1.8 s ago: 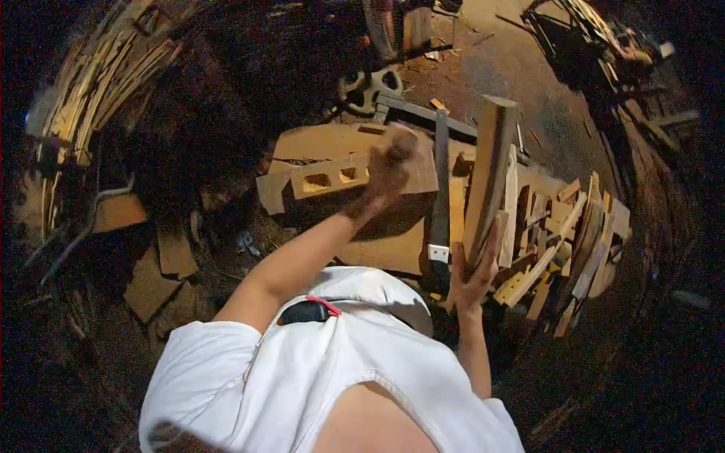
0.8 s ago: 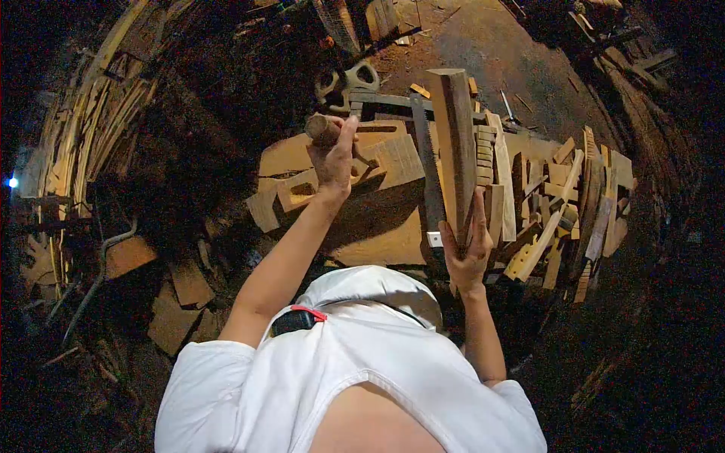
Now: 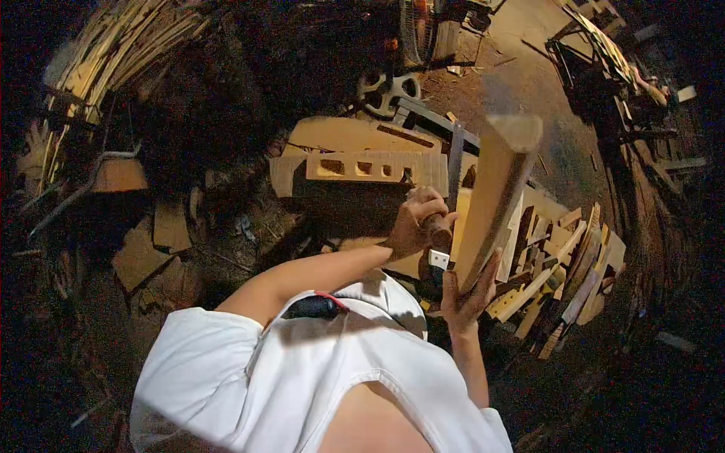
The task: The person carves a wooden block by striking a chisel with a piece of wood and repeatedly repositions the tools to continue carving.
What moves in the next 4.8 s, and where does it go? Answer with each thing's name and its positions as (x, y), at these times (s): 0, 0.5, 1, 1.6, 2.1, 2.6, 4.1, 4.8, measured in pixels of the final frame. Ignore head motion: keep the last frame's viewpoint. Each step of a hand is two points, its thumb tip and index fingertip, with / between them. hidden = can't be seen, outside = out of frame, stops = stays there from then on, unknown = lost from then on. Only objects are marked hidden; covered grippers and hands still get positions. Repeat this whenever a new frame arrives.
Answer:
wooden-handled chisel: (428, 215) (428, 193) (399, 135) hidden hidden (382, 150) (350, 163) (335, 188)
long wooden striking stick: (485, 217) (469, 207) (507, 201) (448, 159) (440, 172) (484, 196) (465, 193) (462, 203)
wooden block with mortise holes: (365, 169) (365, 169) (365, 169) (365, 169) (365, 169) (365, 169) (396, 159) (372, 195)
left hand: (451, 218)/(443, 214) (443, 191)/(436, 193) (429, 128)/(417, 138) (450, 156)/(447, 140) (442, 175)/(444, 164) (390, 139)/(388, 146) (356, 187)/(357, 163) (347, 209)/(345, 199)
right hand: (447, 261)/(486, 232) (441, 258)/(482, 231) (482, 240)/(516, 219) (448, 225)/(479, 185) (446, 235)/(472, 200) (464, 238)/(498, 203) (451, 245)/(485, 216) (450, 261)/(483, 229)

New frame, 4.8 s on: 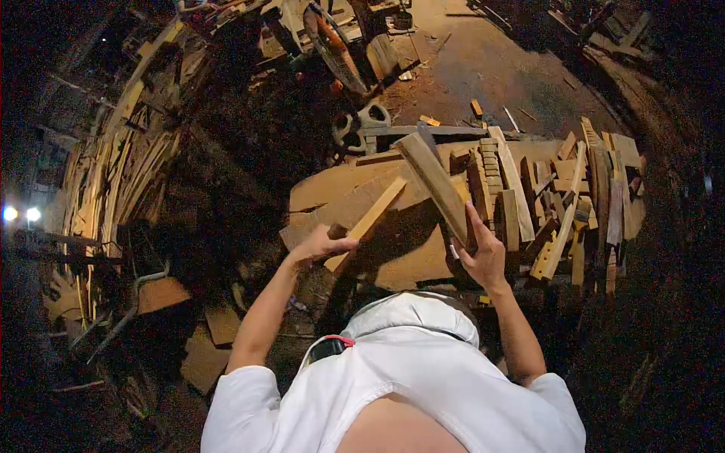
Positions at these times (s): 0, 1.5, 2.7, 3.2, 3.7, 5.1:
wooden-handled chisel: (336, 232) (297, 185) hidden (329, 232) (296, 231) (290, 219)
long wooden striking stick: (442, 190) (440, 194) (312, 230) (305, 267) (386, 188) (315, 204)
wooden block with mortise holes: (367, 223) (354, 205) stops
left hand: (353, 244)/(350, 237) (277, 153)/(283, 167) (343, 225)/(329, 216) (346, 231)/(330, 229) (299, 223)/(295, 221) (308, 215)/(302, 204)
right hand: (459, 246)/(471, 203) (451, 248)/(467, 208) (365, 264)/(343, 211) (359, 284)/(329, 250) (406, 242)/(406, 190) (362, 239)/(344, 190)

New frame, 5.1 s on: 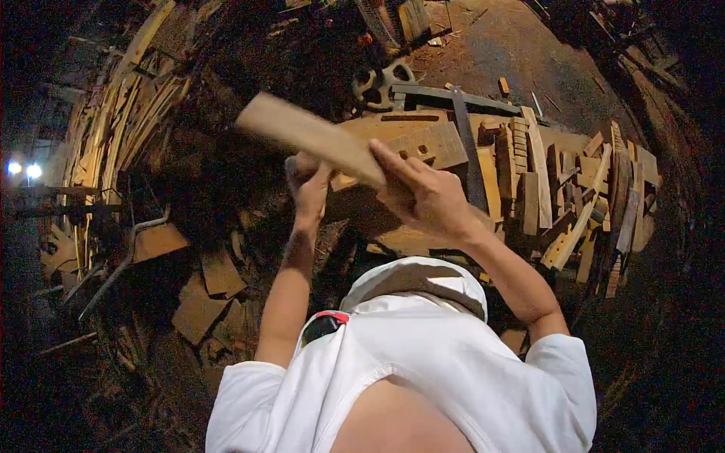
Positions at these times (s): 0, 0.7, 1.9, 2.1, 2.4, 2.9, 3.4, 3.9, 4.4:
wooden-handled chisel: (308, 168) (328, 134) (329, 136) (325, 144) (334, 149) (335, 162) (335, 175) (329, 183) (343, 182)
long wooden striking stick: (346, 153) (434, 140) (442, 141) (441, 142) (433, 143) (335, 136) (322, 211) (315, 225) (327, 209)
left hand: (329, 165)/(323, 153) (333, 129)/(314, 109) (334, 120)/(311, 117) (329, 119)/(305, 123) (341, 125)/(322, 132) (349, 142)/(329, 143) (350, 159)/(341, 158) (350, 154)/(340, 155) (324, 184)/(317, 183)
right hand: (393, 198)/(382, 142) (454, 200)/(461, 147) (462, 199)/(470, 148) (463, 199)/(470, 148) (455, 197)/(460, 147) (403, 190)/(403, 124) (379, 227)/(344, 187) (364, 232)/(327, 198) (374, 228)/(348, 186)

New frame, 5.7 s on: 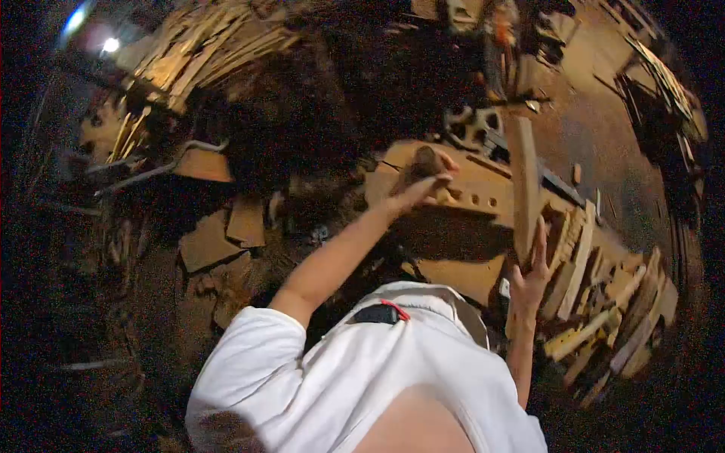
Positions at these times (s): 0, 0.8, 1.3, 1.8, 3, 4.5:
wooden-handled chisel: (428, 168) (446, 172) (466, 180) (488, 195) (456, 154) (500, 200)
long wooden striking stick: (524, 204) (520, 207) (519, 184) (508, 161) (535, 187) (537, 201)
left hand: (452, 176)/(451, 170) (465, 197)/(465, 181) (475, 200)/(483, 185) (492, 210)/(503, 176) (470, 171)/(468, 163) (517, 211)/(519, 198)
right hand: (512, 261)/(540, 220) (511, 264)/(539, 220) (510, 246)/(540, 203) (496, 235)/(527, 191) (521, 233)/(553, 199) (530, 249)/(560, 218)

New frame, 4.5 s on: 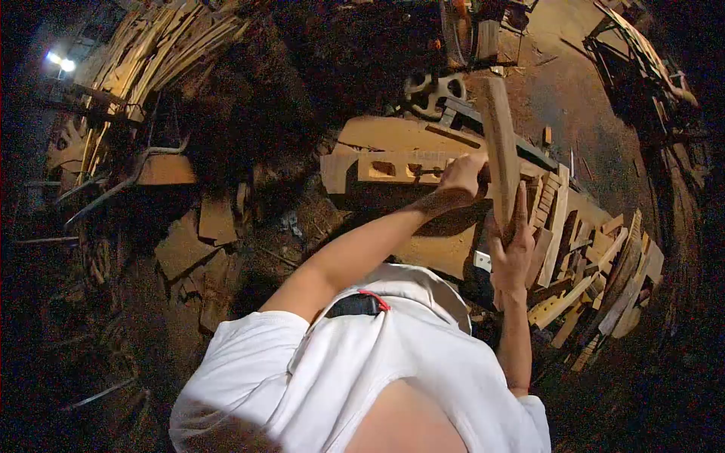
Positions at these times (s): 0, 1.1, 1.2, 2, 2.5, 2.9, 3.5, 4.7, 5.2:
wooden-handled chisel: (462, 172) (415, 134) (396, 130) (396, 165) (409, 182) (418, 196) (430, 213) (393, 138) (414, 138)
long wooden striking stick: (502, 172) (499, 178) (500, 179) (480, 184) (424, 157) (420, 197) (452, 192) (502, 185) (504, 182)
left hand: (482, 182)/(483, 168) (445, 147)/(424, 138) (416, 134)/(409, 130) (399, 185)/(406, 153) (427, 197)/(429, 176) (435, 211)/(437, 194) (431, 210)/(443, 197) (418, 143)/(411, 142) (438, 129)/(430, 140)
right hand: (498, 225)/(529, 190) (483, 223)/(515, 188) (484, 228)/(515, 191) (476, 243)/(502, 196) (465, 237)/(499, 195) (452, 252)/(465, 215) (455, 250)/(476, 215) (481, 232)/(519, 202) (488, 229)/(520, 197)

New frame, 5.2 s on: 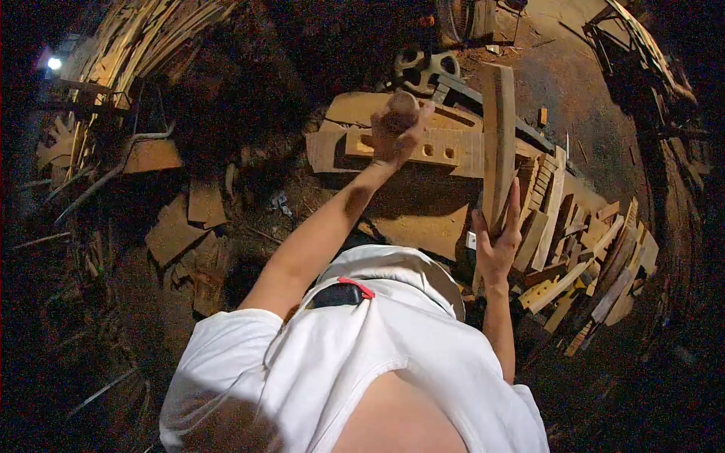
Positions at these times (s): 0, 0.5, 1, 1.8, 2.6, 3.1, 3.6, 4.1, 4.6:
wooden-handled chisel: (402, 114) (444, 149) (424, 137) (394, 119) (419, 114) (414, 117) (392, 127) hidden hidden
long wooden striking stick: (498, 162) (469, 129) (477, 143) (497, 148) (493, 147) (491, 149) (485, 145) (447, 120) (451, 168)
left hand: (428, 104)/(420, 116) (467, 150)/(460, 133) (450, 151)/(443, 135) (406, 110)/(412, 117) (456, 134)/(451, 113) (448, 138)/(439, 130) (433, 127)/(422, 128) (430, 153)/(426, 141) (455, 188)/(451, 161)
right hand: (481, 211)/(515, 179) (470, 199)/(504, 154) (478, 203)/(507, 168) (480, 209)/(516, 170) (481, 218)/(517, 175) (479, 214)/(516, 176) (475, 210)/(512, 171) (460, 208)/(496, 158) (447, 234)/(474, 198)

